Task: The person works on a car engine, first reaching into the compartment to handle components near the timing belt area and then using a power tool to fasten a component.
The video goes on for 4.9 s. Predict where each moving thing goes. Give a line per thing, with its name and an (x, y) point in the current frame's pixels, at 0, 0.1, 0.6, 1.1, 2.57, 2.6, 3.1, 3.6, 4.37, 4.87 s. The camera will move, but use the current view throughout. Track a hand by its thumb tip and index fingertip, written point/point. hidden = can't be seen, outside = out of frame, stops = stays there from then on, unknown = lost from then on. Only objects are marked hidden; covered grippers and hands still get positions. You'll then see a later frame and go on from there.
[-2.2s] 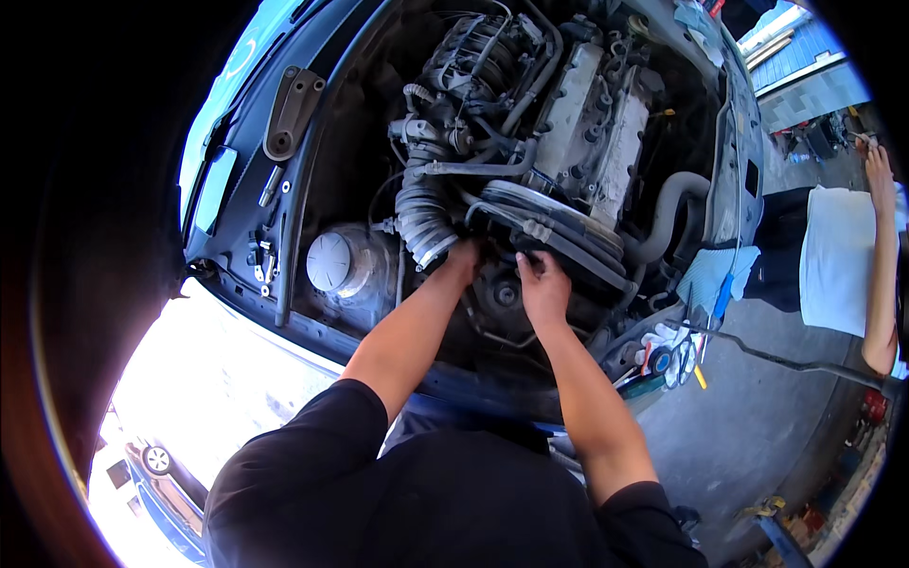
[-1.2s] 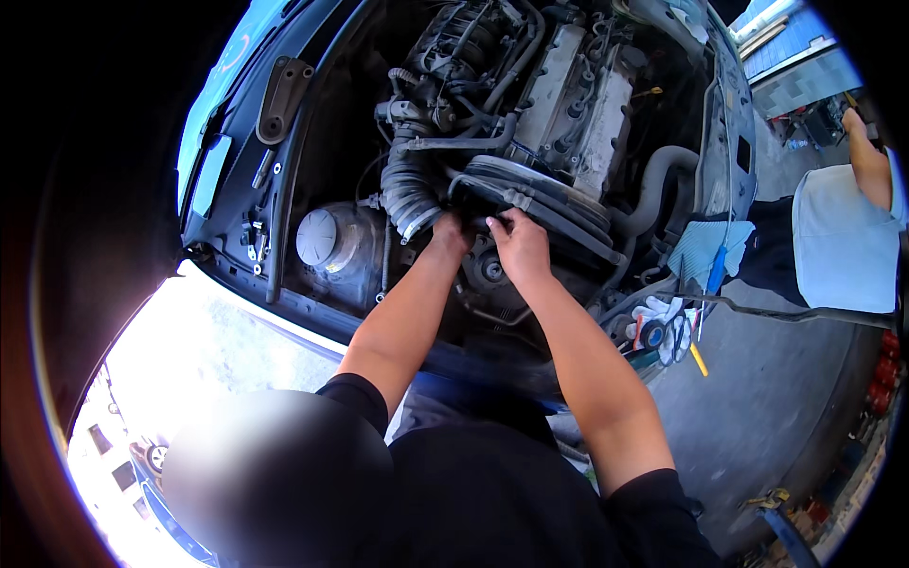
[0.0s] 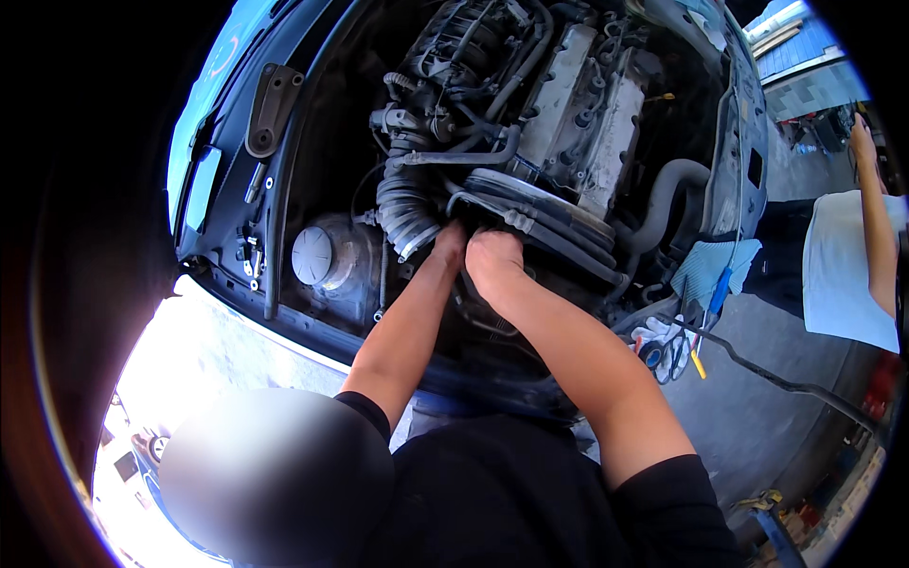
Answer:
left hand: (468, 210)/(479, 215) (470, 209)/(482, 214) (476, 235)/(474, 222) (466, 211)/(474, 210) (577, 259)/(592, 266) (577, 259)/(592, 266) (576, 259)/(579, 265) (573, 260)/(576, 268) (576, 259)/(575, 266) (570, 270)/(575, 275)
right hand: (480, 249)/(485, 238) (483, 245)/(490, 236) (490, 246)/(503, 244) (471, 254)/(480, 251) (567, 291)/(572, 277) (568, 290)/(571, 276) (598, 290)/(599, 284) (596, 295)/(599, 286) (591, 291)/(590, 279) (572, 305)/(574, 306)

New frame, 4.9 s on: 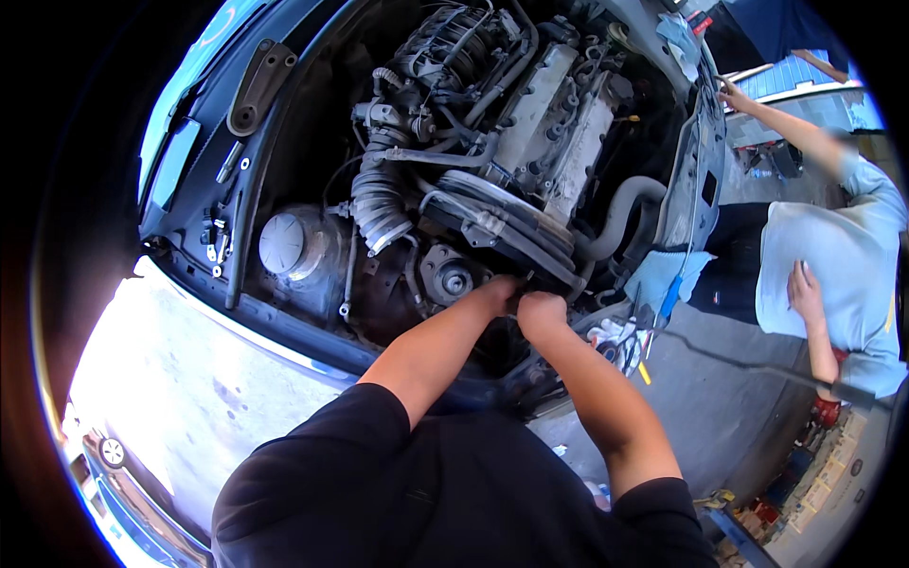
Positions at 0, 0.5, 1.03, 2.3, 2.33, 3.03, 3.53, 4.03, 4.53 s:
gray metal engine mount bracket: (260, 88) (260, 88) (260, 88) (263, 77) (264, 76) (251, 74) (423, 275) (461, 254) (467, 251)
small ratchet wrench: (513, 310) (433, 315) (201, 198) (212, 209) stops
left hand: (524, 277)/(529, 282) (428, 280)/(440, 286) (228, 172)/(223, 172) (287, 71)/(253, 64) (284, 71)/(250, 63) (267, 61)/(243, 53) (424, 258)/(432, 252) (465, 243)/(468, 246) (472, 242)/(473, 242)
right hand: (528, 309)/(529, 310) (438, 342)/(442, 320) (534, 408)/(545, 391) (468, 360)/(472, 357) stops

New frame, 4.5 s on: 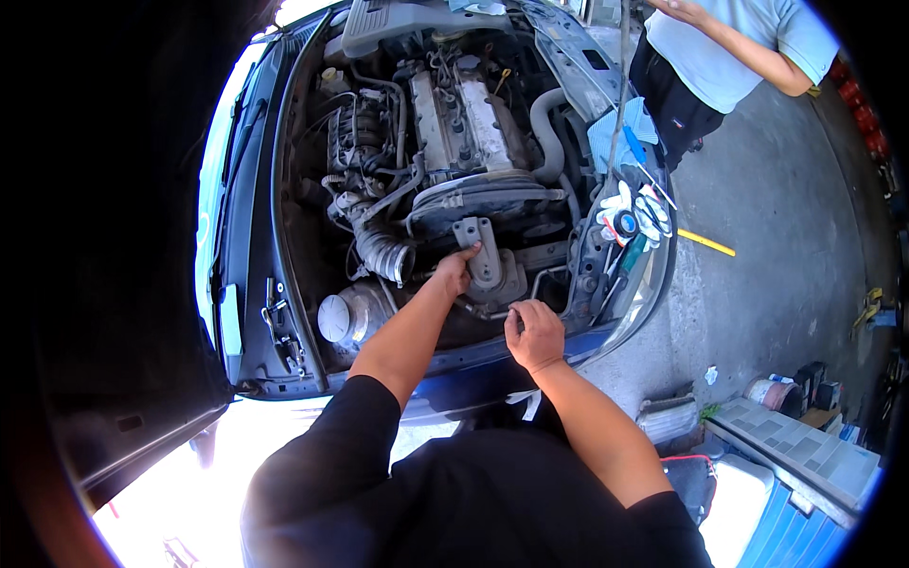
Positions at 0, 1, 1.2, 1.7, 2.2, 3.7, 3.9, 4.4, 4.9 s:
left hand: (477, 243)/(480, 244) (477, 242)/(477, 243) (478, 243)/(478, 244) (479, 245)/(473, 246) (465, 252)/(463, 254) (417, 338)/(401, 346) (418, 345)/(406, 350) (414, 344)/(403, 349) (412, 354)/(400, 360)
right hand: (515, 312)/(516, 310) (514, 313)/(516, 311) (515, 313)/(517, 311) (515, 315)/(516, 312) (513, 314)/(515, 312) (489, 159)/(477, 156) (481, 162)/(465, 159) (477, 166)/(464, 167) (456, 160)/(438, 148)

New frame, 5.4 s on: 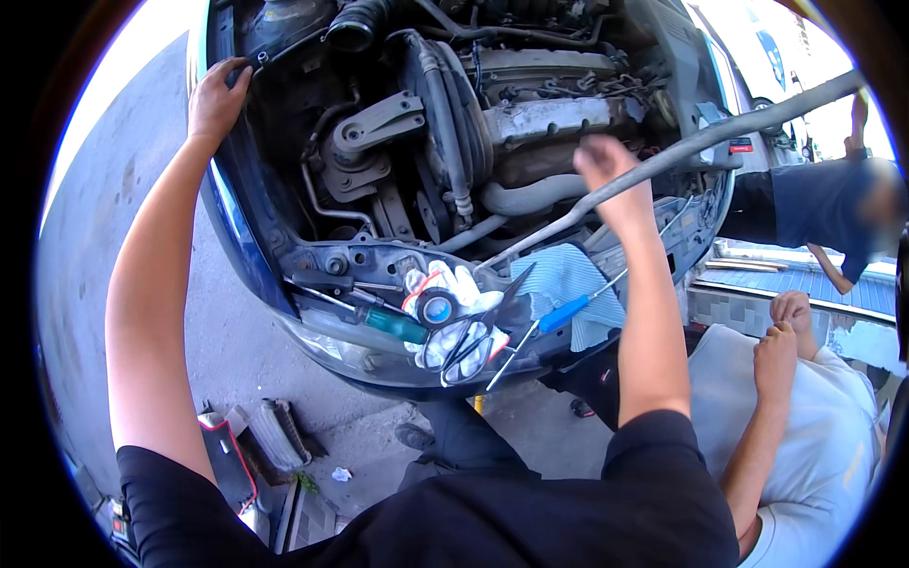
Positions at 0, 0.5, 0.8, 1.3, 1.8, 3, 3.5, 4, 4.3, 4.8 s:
gray metal engine mount bracket: (379, 124) (379, 124) (379, 124) (379, 124) (379, 124) (379, 124) (379, 124) (379, 124) (391, 113) (396, 115)
light blue cloth: (568, 291) (582, 287) (635, 255) (681, 241) (677, 327) (499, 92) (501, 94) (497, 85) stops
left hand: (247, 66)/(242, 59) (248, 70)/(245, 63) (250, 72)/(248, 65) (245, 76)/(243, 69) (248, 74)/(246, 66) (252, 70)/(248, 62) (249, 67)/(246, 62) (257, 72)/(250, 64) (405, 132)/(372, 84) (399, 138)/(383, 105)
right hand: (577, 158)/(586, 150) (588, 272)/(603, 258) (656, 244)/(654, 241) (722, 240)/(702, 219) (707, 317)/(697, 292) (518, 93)/(533, 99) (522, 94)/(535, 98) (515, 85)/(527, 89) stops

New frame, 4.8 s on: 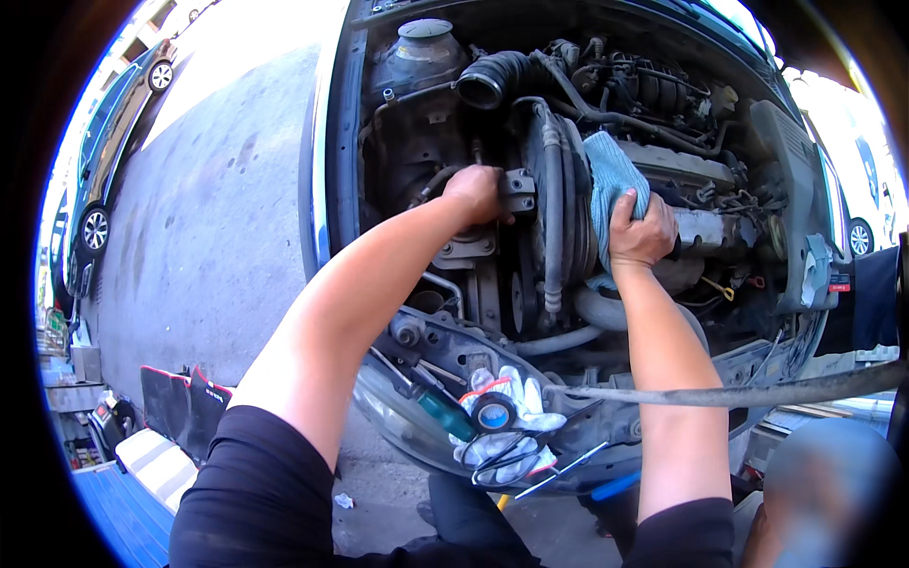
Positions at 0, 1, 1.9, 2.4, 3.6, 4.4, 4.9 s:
left hand: (507, 217)/(498, 177) (509, 222)/(499, 188) (205, 289)/(206, 272) (381, 11)/(389, 6) outside outside outside
right hand: (630, 189)/(642, 194) (636, 193)/(647, 199) (709, 270)/(720, 263) (492, 505)/(505, 498) (399, 475)/(410, 474) (404, 467)/(413, 466) (383, 462)/(390, 460)

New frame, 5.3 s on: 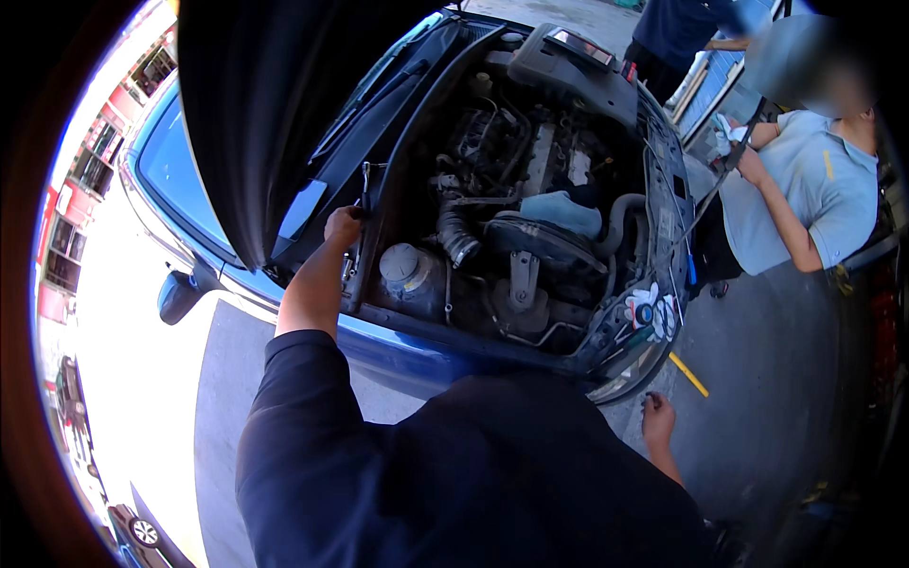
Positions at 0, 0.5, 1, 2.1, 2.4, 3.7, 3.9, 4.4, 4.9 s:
small metal nut: hidden (351, 210) (506, 309) (530, 288) (526, 292) (524, 300) (522, 298) hidden hidden
left hand: (360, 220)/(362, 208) (356, 213)/(350, 209) (505, 306)/(515, 309) (381, 280)/(377, 279) (379, 282)/(376, 282) (386, 282)/(383, 284) (386, 282)/(383, 285) (390, 284)/(386, 288) (393, 285)/(390, 293)
right hand: (649, 398)/(648, 397) (652, 386)/(653, 383) (511, 319)/(506, 300) (531, 296)/(529, 285) (529, 299)/(528, 289) (520, 295)/(542, 291) (515, 292)/(539, 289) (348, 276)/(336, 272) (340, 277)/(340, 275)

